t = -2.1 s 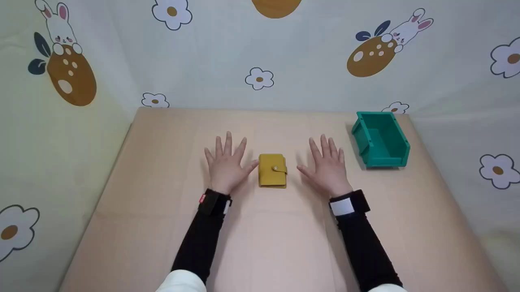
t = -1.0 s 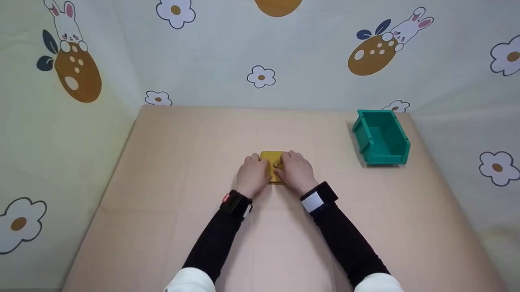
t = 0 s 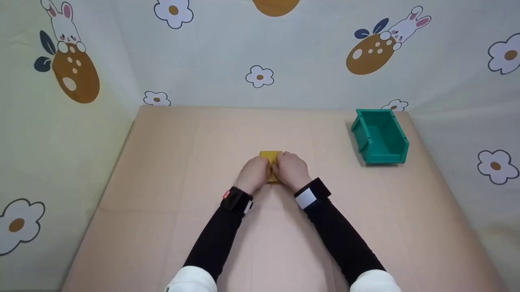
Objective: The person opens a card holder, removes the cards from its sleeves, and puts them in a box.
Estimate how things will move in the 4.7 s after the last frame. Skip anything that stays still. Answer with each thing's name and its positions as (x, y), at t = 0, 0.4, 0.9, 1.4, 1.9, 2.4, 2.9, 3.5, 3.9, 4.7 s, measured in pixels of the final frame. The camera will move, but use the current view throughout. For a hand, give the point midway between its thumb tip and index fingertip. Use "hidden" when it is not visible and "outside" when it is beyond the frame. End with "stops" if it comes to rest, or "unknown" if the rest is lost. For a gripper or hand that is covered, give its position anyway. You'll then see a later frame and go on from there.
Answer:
left hand: (263, 174) (263, 174) (263, 174) (262, 174) (262, 175) (263, 174) (263, 175) (263, 174) (263, 175) (277, 168)
right hand: (274, 167) (274, 167) (275, 167) (276, 167) (288, 164) (299, 165) (300, 167) stops

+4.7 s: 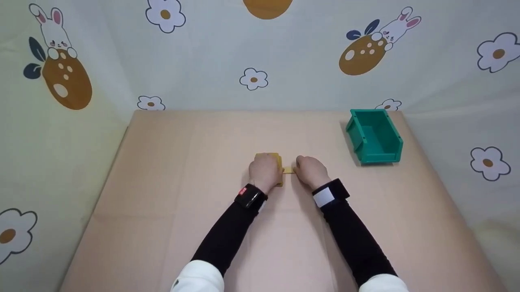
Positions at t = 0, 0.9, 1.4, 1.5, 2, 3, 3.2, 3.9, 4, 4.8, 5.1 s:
yellow card holder: (269, 169) (269, 169) (270, 170) (269, 170) (266, 170) (258, 169) stops
left hand: (273, 170) (274, 168) (263, 163) (260, 163) (247, 165) (226, 172) stops
right hand: (294, 170) (294, 171) (294, 170) (294, 170) (294, 171) (294, 170) (294, 169) (294, 170) (294, 170) (282, 165) (275, 164)

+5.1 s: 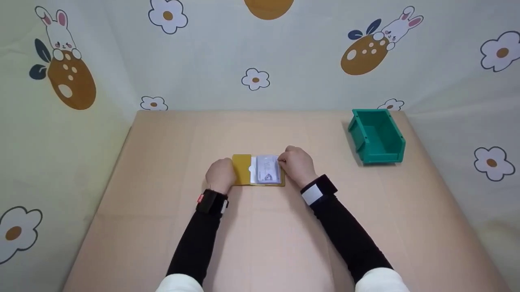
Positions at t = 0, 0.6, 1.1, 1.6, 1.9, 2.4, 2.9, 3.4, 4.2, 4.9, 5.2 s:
white printed card: (268, 169) (268, 169) (268, 169) (268, 169) (268, 169) (268, 169) (267, 169) (266, 169) (259, 168) (249, 168) (246, 168)
left hand: (227, 174) (226, 174) (226, 174) (238, 171) (246, 168) (250, 170) (253, 172) (251, 171) (245, 171) (235, 172) (233, 171)

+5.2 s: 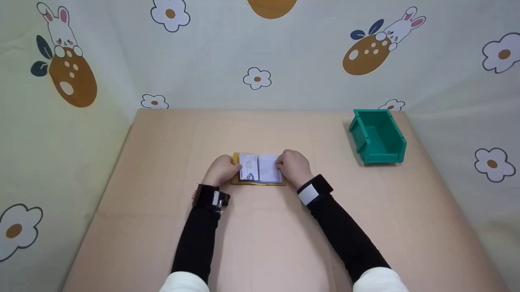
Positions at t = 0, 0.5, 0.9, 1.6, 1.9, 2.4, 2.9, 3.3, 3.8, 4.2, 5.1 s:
white printed card: (249, 167) (251, 162) (257, 156) (259, 153) (262, 152) (266, 153) (270, 153) (273, 152) (298, 142) (318, 138) (364, 132)
left hand: (234, 170) (236, 166) (241, 162) (243, 159) (247, 159) (252, 159) (255, 160) (253, 159) (234, 163) (229, 166) (228, 173)
right hand: (274, 167) (274, 168) (274, 168) (277, 163) (277, 157) (273, 159) (276, 159) (280, 157) (303, 148) (324, 143) (369, 137)

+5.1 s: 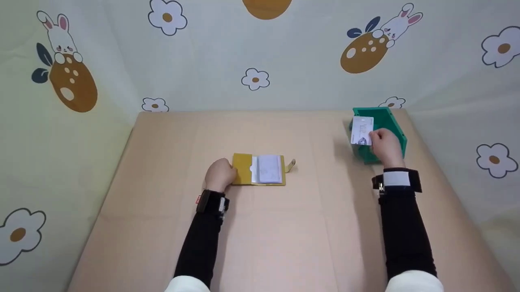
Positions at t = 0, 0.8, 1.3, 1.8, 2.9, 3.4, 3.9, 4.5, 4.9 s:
white printed card: (362, 131) (380, 133) (374, 142) stops
right hand: (368, 136) (391, 136) (386, 134) (371, 133) (297, 154) (281, 164) (277, 168) (274, 163) (273, 163)

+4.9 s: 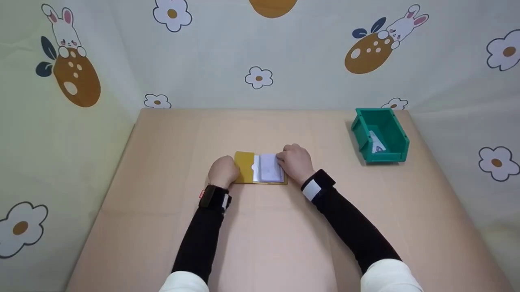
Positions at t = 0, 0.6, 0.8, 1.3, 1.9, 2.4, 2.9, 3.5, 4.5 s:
left hand: (229, 172) (229, 173) (230, 172) (230, 172) (253, 167) (262, 170) (262, 170) (255, 170) (253, 170)
right hand: (275, 162) (270, 164) (268, 164) (265, 165) (266, 166) (264, 165) (265, 165) stops

